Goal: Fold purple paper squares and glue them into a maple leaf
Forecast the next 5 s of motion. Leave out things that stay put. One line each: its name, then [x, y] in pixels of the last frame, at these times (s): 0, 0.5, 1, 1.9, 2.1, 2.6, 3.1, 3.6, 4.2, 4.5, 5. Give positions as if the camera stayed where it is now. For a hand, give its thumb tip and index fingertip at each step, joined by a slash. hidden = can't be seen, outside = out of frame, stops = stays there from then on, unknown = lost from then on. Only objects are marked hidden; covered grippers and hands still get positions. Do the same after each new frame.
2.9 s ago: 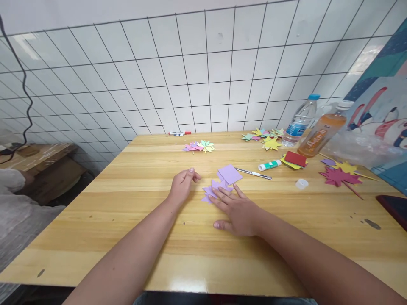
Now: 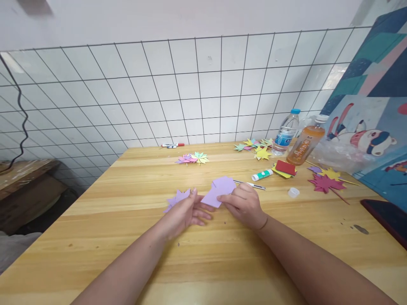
purple paper square: [213, 197] [205, 204] [209, 202] [210, 201] [211, 201] [211, 202] [211, 203] [212, 220] [205, 204] [206, 200] [206, 196]
left hand: [197, 188]/[211, 199] [209, 200]/[211, 204] [209, 199]/[211, 198] [208, 201]/[209, 201] [209, 203]/[210, 206] [209, 204]/[209, 208] [210, 200]/[209, 207] [212, 207]/[212, 212] [201, 192]/[200, 199] [205, 194]/[203, 190] [211, 201]/[211, 202]
right hand: [223, 200]/[217, 199] [215, 207]/[213, 206] [216, 201]/[219, 201] [214, 202]/[214, 200] [215, 202]/[213, 201] [214, 201]/[214, 202] [213, 200]/[214, 200] [212, 212]/[213, 214] [212, 207]/[213, 209] [213, 204]/[215, 206] [214, 201]/[216, 203]

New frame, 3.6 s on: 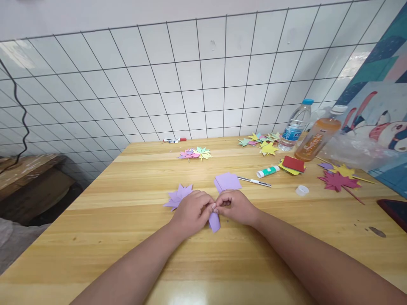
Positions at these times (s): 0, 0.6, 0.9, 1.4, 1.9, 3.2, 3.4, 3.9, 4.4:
purple paper square: [214, 219] [207, 202] [208, 198] [208, 193] [205, 193] [190, 188] stops
slim metal craft knife: [255, 181] [255, 181] [255, 181] [255, 181] [247, 178] [210, 190] stops
left hand: [214, 205]/[214, 210] [203, 189]/[202, 196] [207, 192]/[205, 187] [214, 199]/[214, 200] [208, 194]/[209, 197] [193, 191]/[193, 183] stops
right hand: [214, 210]/[215, 212] [214, 205]/[216, 207] [216, 202]/[217, 204] [217, 199]/[218, 201] [255, 185]/[247, 183] [221, 200]/[210, 193] stops

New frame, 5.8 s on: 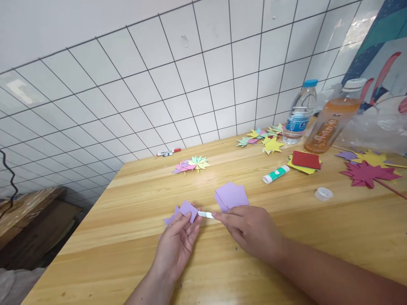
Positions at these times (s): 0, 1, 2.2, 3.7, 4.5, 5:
left hand: [190, 216]/[190, 206] [190, 215]/[191, 206] [202, 217]/[197, 210] [201, 216]/[198, 206] [198, 214]/[198, 209] [198, 214]/[199, 213]

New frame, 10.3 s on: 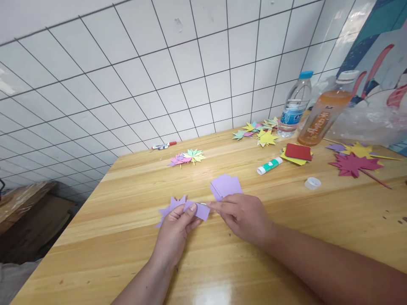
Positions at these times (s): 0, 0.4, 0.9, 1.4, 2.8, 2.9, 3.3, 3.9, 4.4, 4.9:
left hand: [197, 206]/[199, 206] [195, 206]/[198, 204] [197, 206]/[201, 207] [192, 203]/[195, 201] [193, 203]/[197, 205] [193, 203]/[196, 204] [191, 202]/[194, 199] [191, 202]/[194, 199] [192, 202]/[196, 200] [198, 206]/[204, 207]

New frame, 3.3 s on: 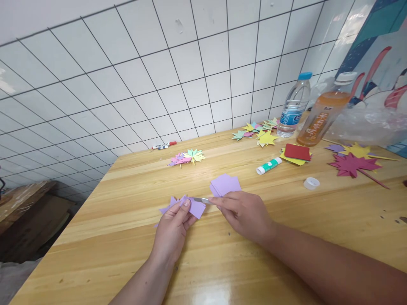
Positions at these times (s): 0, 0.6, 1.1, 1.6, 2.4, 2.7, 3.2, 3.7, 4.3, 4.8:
purple paper square: [194, 207] [195, 208] [196, 208] [202, 212] [202, 211] [202, 210] [203, 209] [206, 213] [205, 218] [199, 214]
slim metal craft knife: [206, 201] [207, 203] [207, 202] [207, 203] [207, 203] [207, 202] [207, 202] [208, 205] [217, 200] [235, 171]
left hand: [191, 201]/[194, 198] [191, 201]/[194, 198] [192, 201]/[195, 199] [198, 205]/[204, 207] [197, 204]/[202, 205] [196, 204]/[202, 205] [198, 204]/[203, 205] [201, 208]/[207, 209] [205, 210]/[204, 214] [203, 206]/[200, 209]
right hand: [222, 206]/[209, 200] [221, 207]/[208, 200] [221, 207]/[208, 200] [221, 209]/[207, 201] [220, 208]/[207, 202] [222, 207]/[208, 202] [222, 209]/[207, 203] [223, 209]/[208, 204] [214, 216]/[213, 206] [240, 179]/[238, 177]

